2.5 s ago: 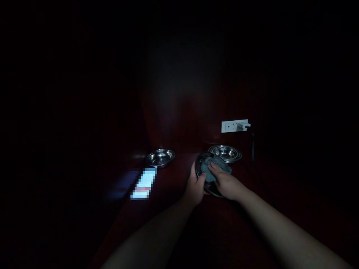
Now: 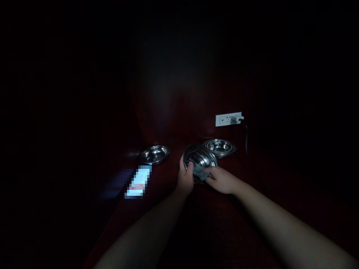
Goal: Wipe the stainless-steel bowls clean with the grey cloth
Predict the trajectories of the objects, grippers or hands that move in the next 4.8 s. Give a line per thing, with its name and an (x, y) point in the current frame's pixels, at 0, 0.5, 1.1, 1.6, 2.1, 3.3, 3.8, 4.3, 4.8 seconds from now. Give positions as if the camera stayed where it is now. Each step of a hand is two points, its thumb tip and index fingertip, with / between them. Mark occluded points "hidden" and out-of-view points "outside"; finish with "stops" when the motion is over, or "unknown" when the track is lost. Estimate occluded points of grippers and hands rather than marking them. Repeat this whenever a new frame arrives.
right hand: (206, 179)/(200, 183) (205, 179)/(202, 183) (206, 177)/(205, 181) (208, 173)/(206, 175) (204, 177)/(203, 181) (204, 180)/(200, 184) (203, 180)/(199, 183) (202, 178)/(200, 181) (205, 175)/(199, 174)

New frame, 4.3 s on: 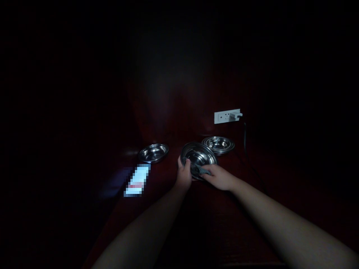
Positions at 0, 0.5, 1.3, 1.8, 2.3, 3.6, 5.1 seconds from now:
right hand: (201, 175)/(199, 179) (204, 172)/(198, 172) (202, 178)/(196, 180) (202, 178)/(196, 181) (205, 174)/(202, 175) (203, 175)/(202, 180) (201, 174)/(202, 179)

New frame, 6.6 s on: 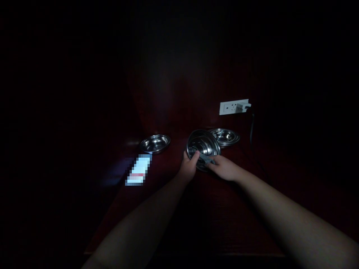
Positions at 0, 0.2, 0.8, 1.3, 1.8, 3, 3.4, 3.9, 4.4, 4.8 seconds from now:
left hand: (198, 151)/(193, 149) (194, 150)/(191, 149) (200, 152)/(194, 149) (196, 151)/(193, 149) (196, 151)/(193, 149) (196, 150)/(194, 149) (196, 150)/(195, 148) (201, 154)/(194, 149) (189, 147)/(192, 148) (201, 152)/(196, 148)
right hand: (206, 164)/(205, 169) (205, 164)/(204, 169) (209, 164)/(208, 169) (205, 164)/(204, 169) (209, 164)/(207, 166) (205, 166)/(204, 171) (209, 164)/(207, 167) (207, 164)/(205, 170) (209, 163)/(204, 158) (211, 164)/(207, 159)

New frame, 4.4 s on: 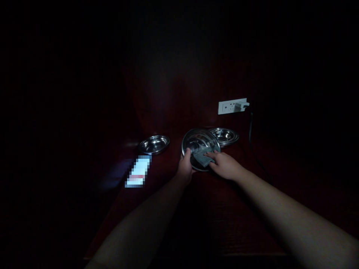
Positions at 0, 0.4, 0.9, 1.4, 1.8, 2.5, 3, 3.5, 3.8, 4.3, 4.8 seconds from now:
stainless-steel bowl: (201, 149) (205, 152) (203, 149) (204, 151) (206, 154) (204, 153) (205, 154) (212, 160) (211, 160) (206, 158) (206, 158)
left hand: (188, 148)/(191, 148) (200, 152)/(195, 148) (196, 150)/(194, 148) (194, 148)/(194, 148) (195, 148)/(197, 149) (199, 151)/(196, 149) (190, 149)/(193, 149) (197, 151)/(200, 151) (197, 152)/(199, 151) (195, 153)/(196, 151) (194, 152)/(195, 151)
right hand: (209, 163)/(203, 157) (210, 164)/(206, 159) (205, 167)/(203, 172) (210, 165)/(209, 168) (212, 162)/(209, 156) (211, 164)/(210, 166) (202, 168)/(198, 172) (211, 167)/(196, 154) (211, 163)/(201, 150) (213, 163)/(204, 151) (212, 163)/(204, 153)

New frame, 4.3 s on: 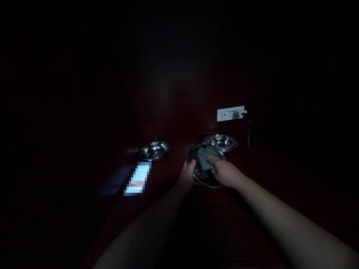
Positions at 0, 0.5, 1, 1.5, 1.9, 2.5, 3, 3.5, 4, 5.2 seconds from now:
stainless-steel bowl: (206, 165) (206, 165) (206, 164) (204, 162) (200, 159) stops
grey cloth: (207, 158) (207, 159) (207, 159) (206, 162) (201, 169) (200, 169) (200, 168) (201, 166) (203, 166) (208, 165)
left hand: (195, 160)/(196, 157) (194, 159)/(195, 157) (194, 160)/(195, 158) (193, 159)/(192, 156) (189, 158)/(189, 155) (189, 156)/(189, 155) (189, 156)/(189, 154) (188, 155)/(189, 155) (190, 156)/(189, 153) (203, 163)/(192, 155)
right hand: (213, 170)/(204, 158) (212, 170)/(204, 159) (213, 171)/(204, 159) (213, 173)/(202, 161) (211, 176)/(197, 172) (206, 178)/(200, 179) (207, 176)/(201, 177) (208, 172)/(204, 168) (209, 172)/(203, 169) (206, 168)/(200, 169)

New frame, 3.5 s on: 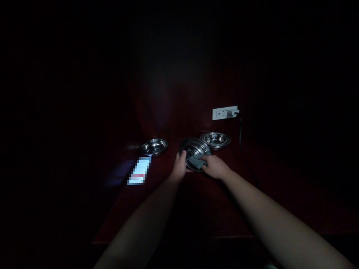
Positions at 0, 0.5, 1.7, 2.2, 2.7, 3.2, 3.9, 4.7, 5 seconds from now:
grey cloth: (197, 161) (198, 160) (202, 159) (203, 159) (197, 159) (223, 137) (206, 152) (202, 159) (202, 159)
left hand: (185, 150)/(186, 150) (186, 151)/(186, 149) (198, 157)/(189, 150) (194, 153)/(188, 150) (188, 151)/(186, 150) (182, 149)/(183, 149) (183, 149)/(183, 149) stops
right hand: (202, 166)/(199, 162) (203, 166)/(198, 163) (201, 162)/(196, 163) (200, 161)/(196, 163) (200, 160)/(196, 162) (223, 146)/(220, 133) (205, 161)/(202, 151) (196, 171)/(194, 169) (197, 170)/(193, 169)

